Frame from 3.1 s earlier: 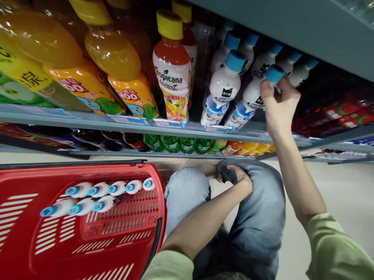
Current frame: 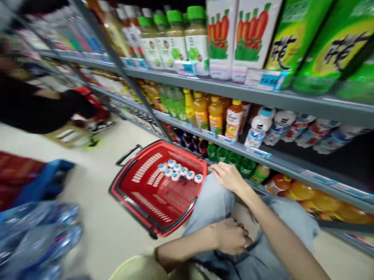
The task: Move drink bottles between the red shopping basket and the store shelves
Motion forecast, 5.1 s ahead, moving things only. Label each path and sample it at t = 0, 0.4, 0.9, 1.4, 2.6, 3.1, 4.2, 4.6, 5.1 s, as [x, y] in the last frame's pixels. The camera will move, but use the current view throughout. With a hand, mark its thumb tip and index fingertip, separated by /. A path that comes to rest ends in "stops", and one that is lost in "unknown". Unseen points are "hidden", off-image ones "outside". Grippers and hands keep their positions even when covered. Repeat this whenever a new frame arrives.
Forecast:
white bottle with blue cap and blue label: [176, 177] [176, 177] [176, 177] [175, 177] [171, 180] [183, 164] [242, 146] [246, 147] [252, 167]
right hand: [214, 171]/[210, 170] [214, 174]/[211, 175] [213, 173]/[212, 174] [212, 171]/[211, 170] [213, 171]/[210, 169] [202, 181]/[205, 155] [235, 163]/[244, 153] [239, 161]/[241, 154] [292, 147]/[266, 140]

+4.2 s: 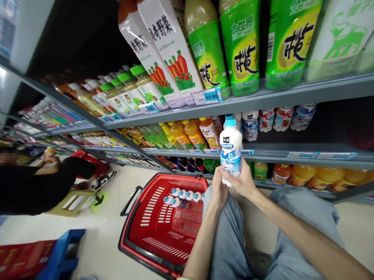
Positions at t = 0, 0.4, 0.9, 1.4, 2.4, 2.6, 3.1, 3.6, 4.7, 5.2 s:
white bottle with blue cap and blue label: [231, 150] [232, 152] [244, 168] [242, 169] [261, 150] [260, 144] [249, 133] [252, 130] stops
left hand: [219, 171]/[225, 168] [222, 176]/[232, 170] [235, 192]/[238, 194] [226, 180]/[231, 177] [263, 218]/[264, 208] stops
right hand: [221, 172]/[227, 160] [222, 170]/[225, 161] [262, 139]/[242, 140] [250, 140]/[244, 141] [262, 139]/[266, 137] [261, 131]/[265, 129] [246, 128]/[251, 122] [244, 115]/[251, 114] [244, 121]/[250, 111] [246, 127]/[252, 118]

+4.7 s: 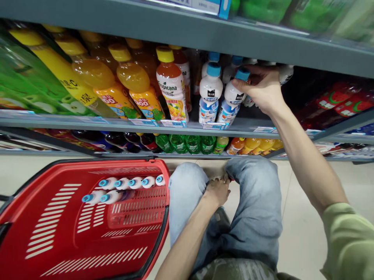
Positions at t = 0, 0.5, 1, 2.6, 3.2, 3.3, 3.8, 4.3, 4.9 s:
white bottle with blue cap and red label: [148, 182] [148, 182] [148, 182] [148, 186] [136, 196] [136, 190] [191, 160] [233, 129] [235, 143]
right hand: [230, 84]/[237, 73] [239, 91]/[247, 79] [171, 191]/[172, 184] [170, 182]/[172, 178] [162, 192]/[156, 171] [161, 198]/[153, 166] [198, 197]/[190, 161] [252, 123]/[236, 124] [269, 113]/[233, 115]

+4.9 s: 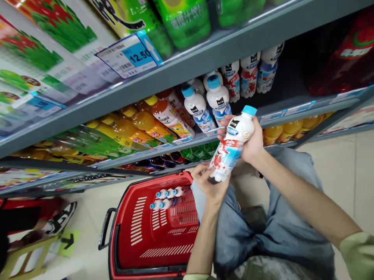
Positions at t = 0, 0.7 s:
left hand: [226, 169]/[213, 168] [234, 170]/[215, 162]
right hand: [253, 106]/[220, 120] [258, 99]/[236, 112]

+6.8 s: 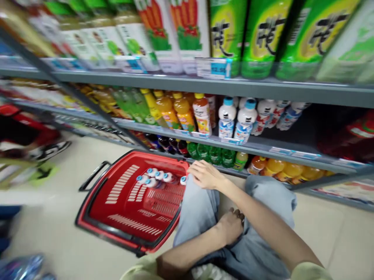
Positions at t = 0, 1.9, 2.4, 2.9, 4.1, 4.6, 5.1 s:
white bottle with blue cap and red label: [168, 177] hidden [172, 178] hidden [178, 182] [213, 145] [220, 141]
right hand: [192, 177]/[190, 175] [189, 178]/[190, 175] [188, 178]/[191, 172] [187, 178]/[191, 171] [186, 187]/[185, 162] [202, 172]/[210, 154] [208, 166]/[216, 156]

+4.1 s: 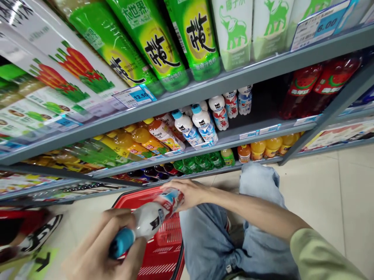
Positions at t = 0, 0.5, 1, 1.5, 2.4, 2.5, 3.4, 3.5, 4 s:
white bottle with blue cap and red label: [152, 217] [176, 164] [187, 155] [195, 152] [207, 164] [207, 164] [207, 176] stops
right hand: [171, 213]/[160, 190] [177, 194]/[182, 171] [181, 184]/[189, 170] [182, 179]/[186, 168] [211, 135]/[209, 137] [210, 135]/[210, 135] [195, 153]/[200, 155] [198, 153]/[206, 156] [199, 160]/[206, 159]

